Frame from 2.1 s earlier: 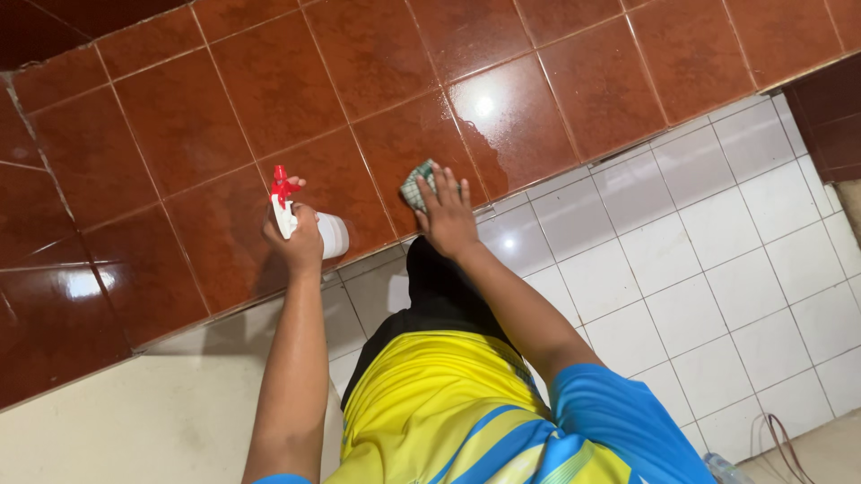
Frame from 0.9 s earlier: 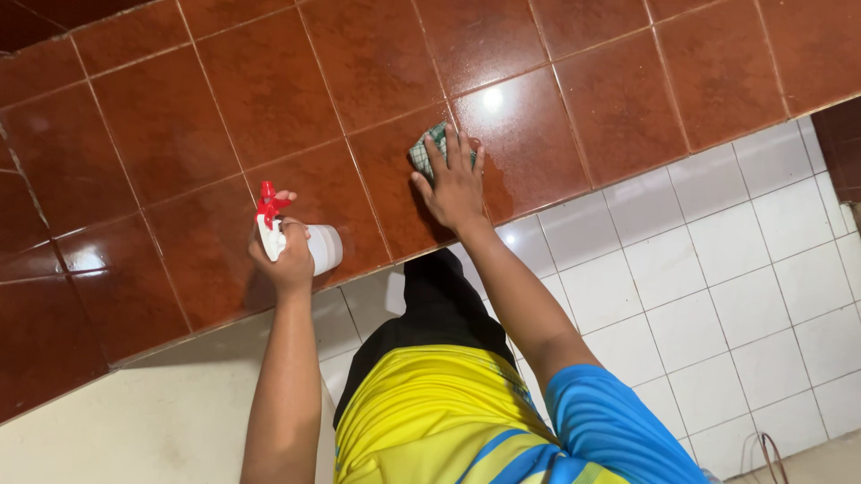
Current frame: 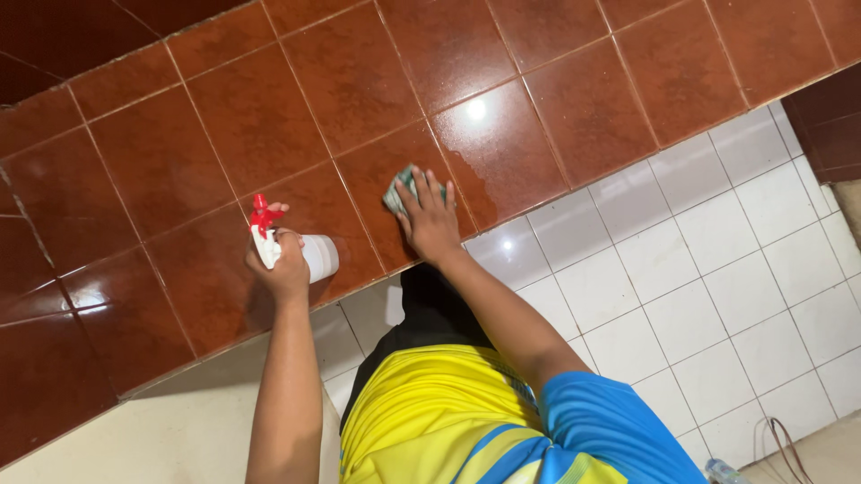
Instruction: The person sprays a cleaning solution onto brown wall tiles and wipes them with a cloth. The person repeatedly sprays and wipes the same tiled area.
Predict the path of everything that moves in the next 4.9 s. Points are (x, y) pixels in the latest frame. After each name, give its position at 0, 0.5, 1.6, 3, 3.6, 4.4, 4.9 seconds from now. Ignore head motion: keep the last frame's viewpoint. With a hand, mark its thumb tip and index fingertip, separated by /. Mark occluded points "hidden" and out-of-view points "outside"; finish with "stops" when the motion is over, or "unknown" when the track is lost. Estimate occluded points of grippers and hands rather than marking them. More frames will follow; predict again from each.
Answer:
green checkered cloth: (404, 191) (402, 168) (395, 194) (399, 171) (419, 141) (406, 143) (407, 202)
left hand: (282, 232)/(281, 208) (285, 236)/(284, 213) (278, 246)/(276, 222) (291, 246)/(284, 220) (292, 247)/(286, 222) (294, 244)/(286, 221) (285, 239)/(277, 212)
right hand: (399, 215)/(398, 181) (399, 188)/(400, 155) (395, 219)/(392, 185) (397, 193)/(396, 160) (417, 162)/(418, 127) (407, 167)/(403, 132) (413, 225)/(401, 195)

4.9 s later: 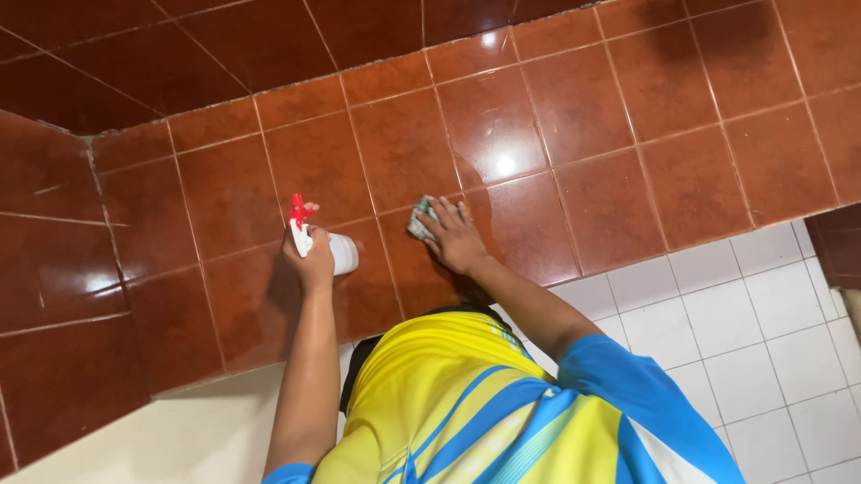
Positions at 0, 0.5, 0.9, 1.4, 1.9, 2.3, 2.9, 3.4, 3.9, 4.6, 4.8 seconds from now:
green checkered cloth: (424, 219) (428, 199) (430, 234) (436, 208) (431, 210) (429, 198) (430, 218) (428, 215) (428, 214) (422, 195) (423, 212)
right hand: (426, 240)/(419, 213) (420, 215)/(426, 187) (425, 255)/(426, 226) (427, 227)/(437, 198) (425, 230)/(430, 200) (424, 219)/(429, 189) (426, 240)/(428, 209) (425, 237)/(427, 206) (426, 238)/(427, 207) (420, 218)/(421, 187) (421, 235)/(422, 204)

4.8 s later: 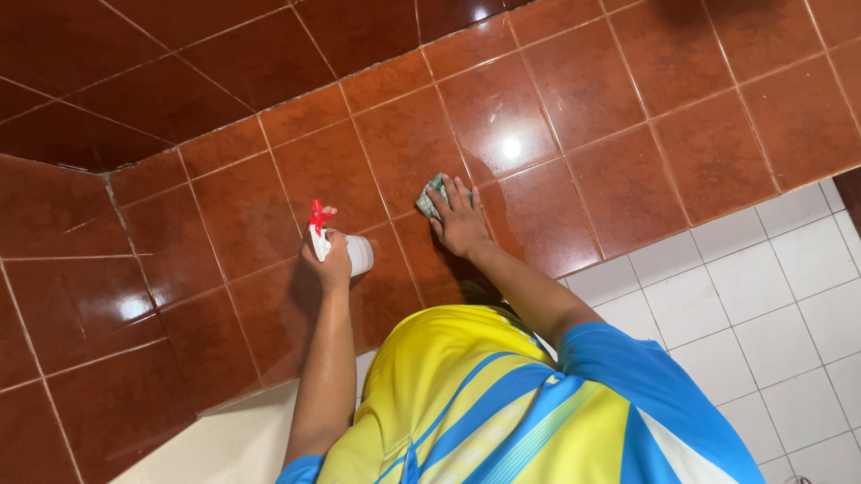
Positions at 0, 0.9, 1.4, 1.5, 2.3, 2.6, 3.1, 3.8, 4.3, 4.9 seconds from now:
green checkered cloth: (432, 196) (429, 188) (429, 189) (429, 189) (429, 189) (429, 189) (428, 189) (435, 182) (432, 196) (416, 178)
right hand: (432, 220)/(430, 188) (430, 212)/(428, 181) (429, 212)/(428, 181) (430, 212)/(428, 181) (429, 213)/(429, 181) (429, 213)/(428, 181) (428, 214)/(427, 181) (437, 204)/(435, 173) (435, 220)/(429, 190) (417, 201)/(413, 174)

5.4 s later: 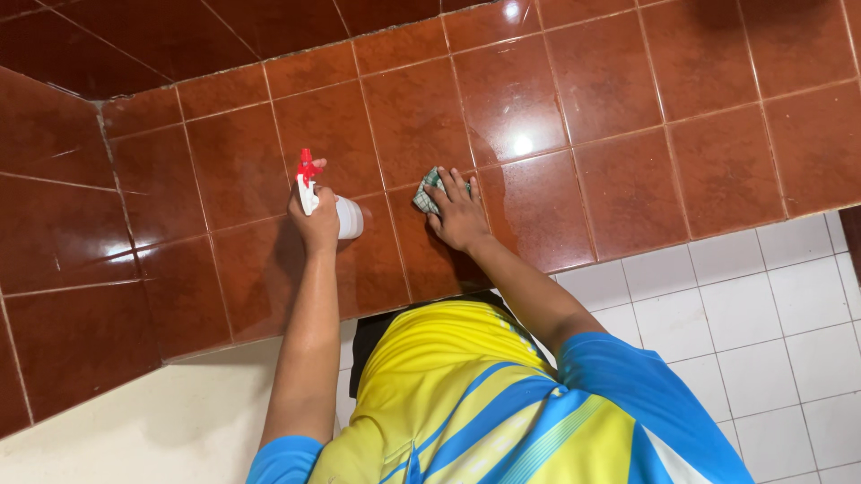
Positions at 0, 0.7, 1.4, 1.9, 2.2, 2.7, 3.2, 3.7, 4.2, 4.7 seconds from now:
white spray bottle with red nozzle: (339, 211) (335, 197) (334, 200) (336, 196) (337, 200) (337, 204) (338, 208) (341, 210) (353, 207) (348, 226)
green checkered cloth: (429, 191) (422, 182) (392, 180) (377, 141) (372, 131) (384, 137) (363, 131) (374, 92) (424, 201) (404, 191)
left hand: (322, 190)/(320, 164) (315, 179)/(314, 152) (318, 180)/(314, 153) (316, 181)/(312, 157) (320, 187)/(314, 161) (319, 193)/(311, 167) (319, 200)/(314, 176) (324, 202)/(318, 176) (335, 189)/(334, 163) (335, 204)/(338, 178)
right hand: (431, 217)/(428, 187) (423, 208)/(420, 177) (393, 199)/(390, 174) (381, 162)/(380, 135) (375, 151)/(373, 125) (394, 166)/(389, 130) (376, 154)/(364, 121) (378, 115)/(377, 80) (429, 225)/(427, 192) (405, 217)/(403, 183)

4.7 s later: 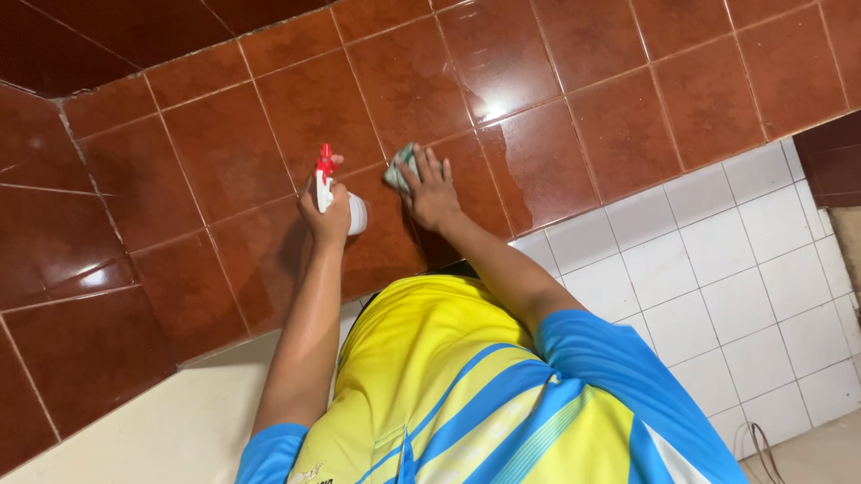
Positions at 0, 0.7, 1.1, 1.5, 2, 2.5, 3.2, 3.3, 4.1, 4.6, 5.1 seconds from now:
white spray bottle with red nozzle: (350, 207) (344, 211) (353, 208) (375, 219) (372, 206) (344, 192) (336, 181) (337, 181) (334, 178) (331, 183) (330, 184)
green checkered cloth: (401, 168) (424, 155) (478, 175) (469, 166) (449, 135) (441, 124) (437, 141) (428, 119) (417, 161) (368, 86) (400, 136)
left hand: (334, 185)/(335, 158) (329, 190)/(331, 164) (334, 190)/(332, 163) (356, 203)/(347, 175) (351, 186)/(344, 157) (322, 166)/(317, 137) (316, 162)/(311, 132) (318, 163)/(312, 134) (315, 159)/(308, 128) (309, 166)/(305, 137) (309, 167)/(301, 138)
right hand: (404, 194)/(399, 159) (422, 174)/(427, 140) (479, 198)/(477, 165) (468, 186)/(467, 151) (450, 158)/(450, 122) (438, 148)/(441, 112) (438, 168)/(437, 131) (430, 146)/(429, 109) (420, 187)/(416, 151) (371, 111)/(364, 75) (404, 160)/(399, 125)

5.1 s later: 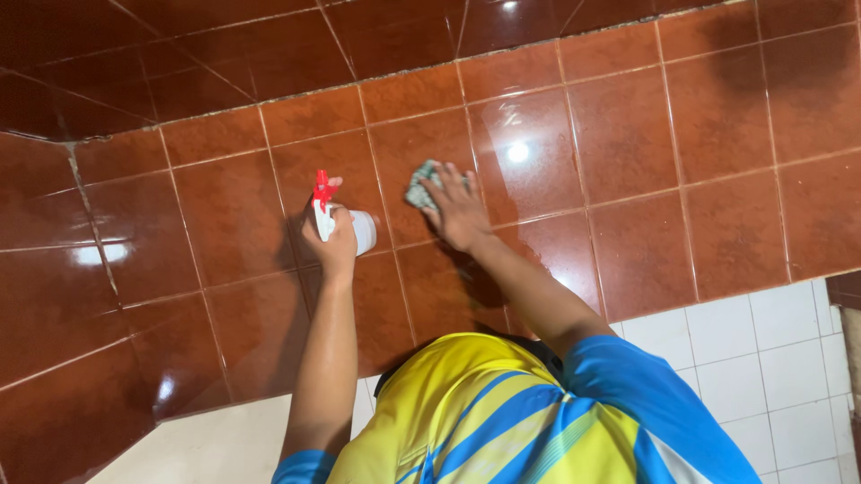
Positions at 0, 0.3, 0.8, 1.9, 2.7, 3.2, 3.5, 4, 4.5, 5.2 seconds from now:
white spray bottle with red nozzle: (354, 226) (357, 228) (353, 229) (329, 215) (337, 226) stops
green checkered cloth: (422, 186) (459, 185) (408, 156) (382, 114) (441, 213) (417, 122) (417, 191) (439, 142) (374, 121) (420, 141)
left hand: (337, 209)/(333, 182) (339, 210)/(337, 183) (333, 209)/(334, 182) (309, 198)/(308, 169) (319, 211)/(319, 183) stops
right hand: (424, 208)/(423, 175) (458, 211)/(469, 180) (412, 180)/(414, 151) (388, 139)/(388, 107) (445, 240)/(445, 210) (415, 150)/(421, 114) (419, 219)/(420, 183) (436, 170)/(443, 135) (372, 149)/(374, 113) (417, 167)/(423, 131)

